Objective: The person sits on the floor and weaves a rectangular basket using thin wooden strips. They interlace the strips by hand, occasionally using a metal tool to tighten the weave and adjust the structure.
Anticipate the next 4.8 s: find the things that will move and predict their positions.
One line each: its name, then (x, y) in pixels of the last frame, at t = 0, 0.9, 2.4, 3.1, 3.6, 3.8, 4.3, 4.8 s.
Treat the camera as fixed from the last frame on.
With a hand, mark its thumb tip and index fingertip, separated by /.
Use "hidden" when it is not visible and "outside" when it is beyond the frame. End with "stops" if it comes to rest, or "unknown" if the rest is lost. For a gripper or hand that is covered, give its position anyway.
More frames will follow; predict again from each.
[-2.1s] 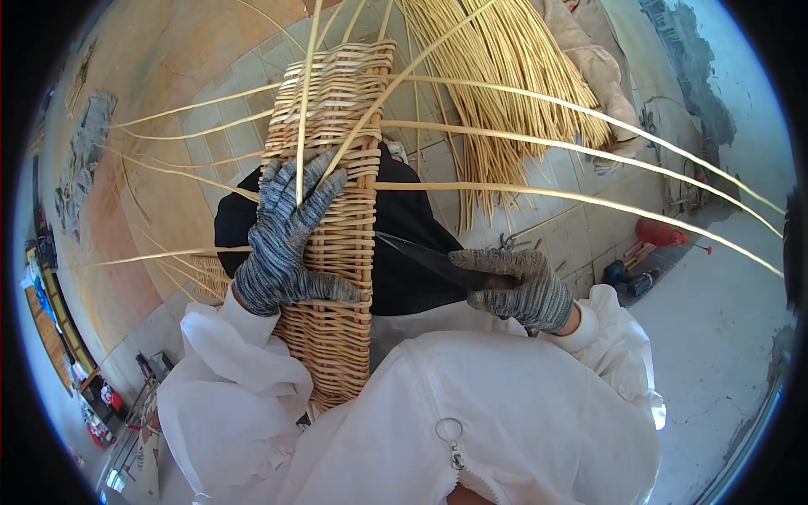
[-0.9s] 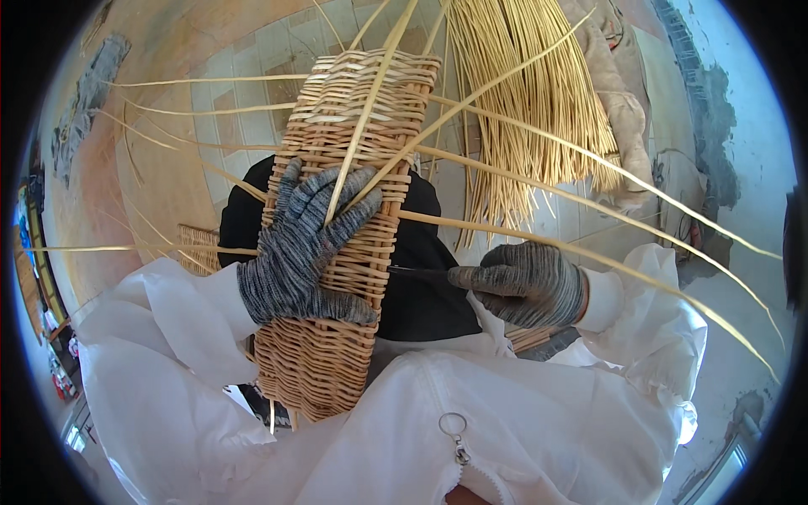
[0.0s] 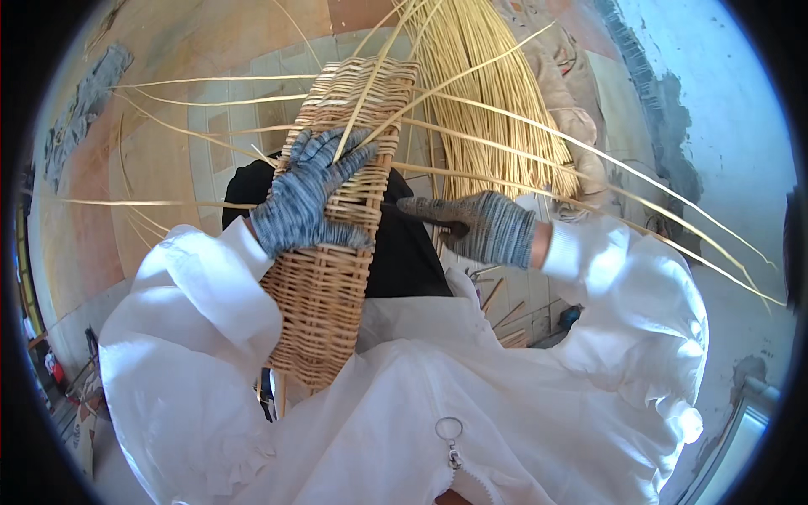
rectangular woven wicker base: (338, 217) (344, 192) (349, 174) (341, 178) (347, 173) (345, 177) (342, 172) (343, 170)
metal awl with wooden handle: (427, 220) (454, 187) (446, 196) (451, 251) (443, 249) (449, 238) (449, 216) (436, 229)
thin willow strip: (374, 76) (573, 243) (572, 202) (546, 217) (536, 210) (536, 213) (540, 180) (546, 179)
thin willow strip: (442, 86) (396, 54) (445, 61) (425, 86) (419, 94) (423, 93) (430, 85) (434, 81)
left hand: (363, 240)/(372, 147) (373, 184)/(373, 113) (370, 171)/(385, 125) (356, 245)/(359, 155) (360, 246)/(366, 155) (360, 250)/(367, 155) (363, 253)/(371, 151) (367, 253)/(373, 150)
right hand: (450, 235)/(404, 205) (528, 239)/(505, 233) (446, 210)/(451, 192) (465, 283)/(456, 241) (458, 283)/(445, 244) (469, 269)/(448, 233) (476, 238)/(450, 207) (466, 243)/(446, 222)

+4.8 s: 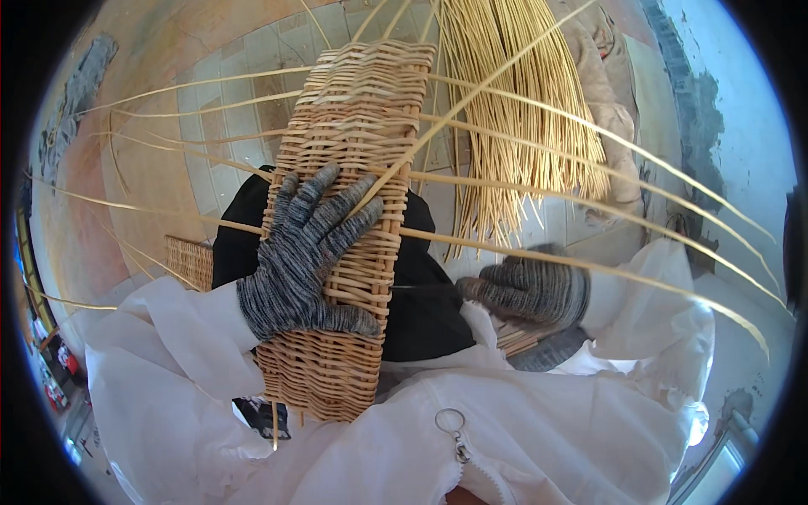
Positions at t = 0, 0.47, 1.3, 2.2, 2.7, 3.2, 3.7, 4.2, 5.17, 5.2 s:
rectangular woven wicker base: (341, 230) (340, 242) (336, 291) (347, 262) (351, 264) (350, 268) (353, 262) (339, 233) (331, 221) (332, 222)
metal awl with wooden handle: (454, 292) (450, 303) (464, 364) (464, 364) (482, 331) (480, 322) (471, 290) (471, 389) (507, 279) (504, 292)
thin willow strip: (593, 266) (592, 274) (630, 308) (604, 278) (606, 279) (600, 270) (591, 291) (632, 232) (620, 211) (615, 211)
thin willow strip: (465, 101) (466, 89) (614, 133) (601, 350) (609, 357) (605, 347) (606, 359) (602, 303) (623, 243) (617, 245)
left hand: (374, 329)/(379, 203) (374, 319)/(375, 199) (359, 265)/(400, 249) (381, 290)/(391, 197) (382, 295)/(392, 197) (387, 302)/(396, 197) (384, 272)/(400, 209) (354, 228)/(352, 148) (364, 312)/(350, 205) (365, 311)/(351, 203)
right hand: (486, 305)/(466, 284) (468, 323)/(440, 282) (515, 286)/(476, 240) (550, 323)/(533, 304) (523, 339)/(543, 323) (494, 326)/(524, 325) (469, 315)/(477, 300) (478, 330)/(474, 319) (513, 288)/(498, 246) (514, 311)/(498, 265)

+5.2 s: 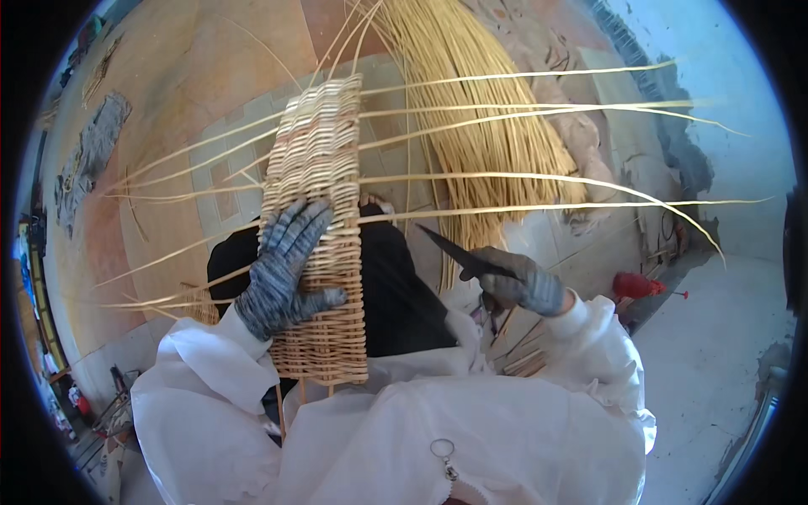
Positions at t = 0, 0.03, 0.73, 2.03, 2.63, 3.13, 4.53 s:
rectangular woven wicker base: (316, 227) (316, 227) (319, 229) (317, 226) (316, 227) (321, 223) (330, 197)
metal awl with wooden handle: (467, 260) (463, 268) (431, 293) (420, 271) (411, 273) (419, 236) (447, 254)
thin willow strip: (555, 178) (550, 179) (530, 192) (517, 177) (523, 177) (560, 167) (561, 186)
thin willow strip: (568, 206) (562, 209) (539, 227) (537, 213) (544, 214) (572, 199) (563, 217)
left hand: (348, 304)/(329, 214) (349, 304)/(330, 212) (351, 322)/(342, 218) (355, 320)/(343, 215) (357, 322)/(342, 215) (361, 267)/(345, 183) (357, 278)/(341, 202)
right hand: (480, 274)/(463, 243) (482, 291)/(463, 257) (449, 328)/(429, 291) (451, 298)/(421, 269) (436, 298)/(399, 267) (424, 236)/(435, 226) (446, 235)/(451, 223)

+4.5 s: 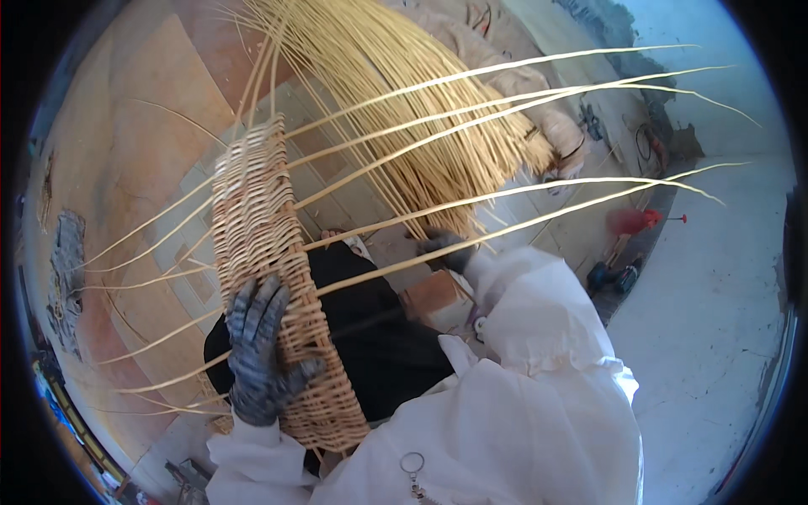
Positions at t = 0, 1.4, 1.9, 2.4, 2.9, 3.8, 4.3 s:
rectangular woven wicker base: (275, 284) (288, 342) (288, 342) (289, 325) (289, 321) (291, 325) (297, 306)
metal awl with wooden handle: (398, 309) (398, 309) (398, 309) (398, 309) (398, 309) (398, 309) (418, 322)
thin willow strip: (518, 189) (349, 306) (349, 306) (541, 236) (511, 232) (434, 248) (513, 258)
thin willow strip: (530, 222) (366, 339) (366, 339) (550, 267) (536, 264) (413, 285) (516, 291)
thin willow strip: hidden (119, 211) (578, 334) (561, 307) (553, 297) (545, 310) (534, 348)
thin willow strip: hidden (90, 236) (124, 286) (257, 190) (283, 191) (290, 193) (326, 183)
thin willow strip: hidden (73, 260) (87, 323) (279, 192) (300, 184) (309, 181) (348, 176)
left hand: (330, 359)/(284, 292) (242, 363)/(252, 338) (239, 373)/(243, 359) (320, 342)/(296, 285) (340, 362)/(308, 284) (343, 355)/(310, 279) (347, 369)/(321, 284)
right hand: (419, 244)/(421, 228) (91, 240)/(113, 220) (563, 342)/(562, 328) (533, 308)/(531, 300) (517, 299)/(519, 291) (484, 318)/(481, 285) (428, 330)/(430, 298)

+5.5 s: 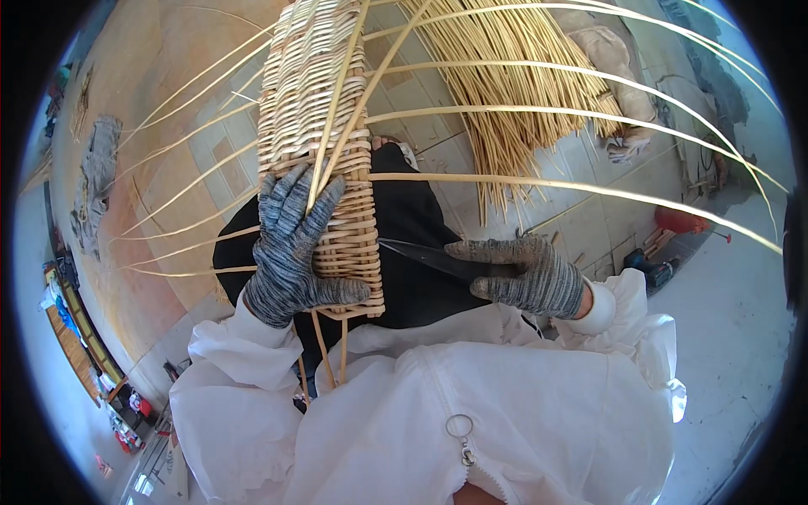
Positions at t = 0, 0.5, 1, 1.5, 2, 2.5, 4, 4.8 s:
rectangular woven wicker base: (316, 151) (314, 155) (313, 159) (318, 153) (324, 154) (325, 158) (322, 170) (320, 166)
metal awl with wooden handle: (454, 263) (454, 261) (442, 244) (444, 246) (434, 239) (428, 247) (452, 245) (452, 245)
thin willow strip: (581, 112) (573, 118) (565, 123) (575, 125) (564, 130) (596, 127) (636, 142) (629, 136)
thin willow strip: (581, 187) (577, 184) (574, 182) (590, 186) (591, 195) (610, 185) (636, 181) (631, 179)
thin willow strip: (581, 187) (574, 183) (567, 178) (578, 179) (565, 182) (600, 187) (637, 188) (632, 185)
thin willow strip: (338, 88) (341, 89) (344, 90) (361, 80) (369, 73) (356, 60) (555, 417) (606, 287)
thin willow strip: (371, 86) (374, 83) (376, 81) (389, 71) (402, 57) (404, 42) (353, 76) (396, 58)
right hand: (474, 294)/(451, 252) (478, 289)/(454, 245) (484, 267)/(439, 229) (479, 265)/(436, 235) (474, 253)/(445, 236) (463, 265)/(406, 234) (475, 418)/(456, 360) (621, 292)/(597, 269)

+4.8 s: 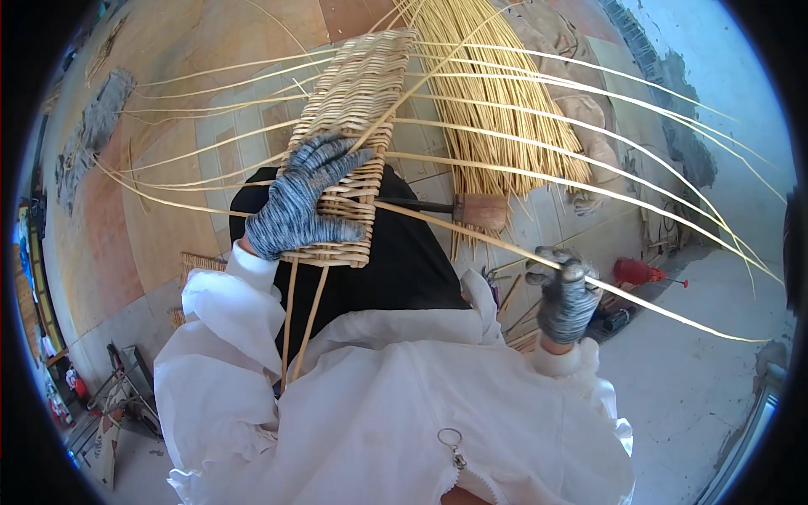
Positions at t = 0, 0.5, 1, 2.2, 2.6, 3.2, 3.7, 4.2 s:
metal awl with wooden handle: (449, 208) (449, 208) (449, 208) (449, 208) (436, 206) (480, 278) (435, 263) (430, 263)
thin willow strip: (587, 158) (567, 152) (488, 117) (569, 133) (574, 134) (550, 156) (529, 146) (529, 139)
thin willow strip: (587, 188) (577, 193) (506, 154) (587, 164) (581, 171) (557, 225) (530, 217) (528, 211)
thin willow strip: (587, 188) (577, 193) (506, 154) (587, 164) (581, 171) (550, 156) (529, 146) (529, 139)
thin willow strip: (568, 270) (555, 277) (529, 259) (522, 259) (571, 254) (557, 225) (530, 217) (528, 211)
thin willow strip: (427, 76) (412, 74) (409, 81) (401, 53) (412, 53) (385, 98) (374, 105) (374, 104)
left hand: (361, 238)/(368, 153) (358, 252)/(363, 160) (358, 249)/(364, 164) (378, 234)/(374, 148) (375, 236)/(372, 150) (347, 280)/(361, 176) (360, 272)/(362, 163) (361, 267)/(361, 162)
right hand: (581, 272)/(560, 258) (620, 270)/(574, 245) (622, 262)/(568, 257) (631, 348)/(497, 322) (454, 241)/(442, 207) (502, 310)/(486, 267) (458, 297)/(445, 259) (450, 290)/(437, 264)

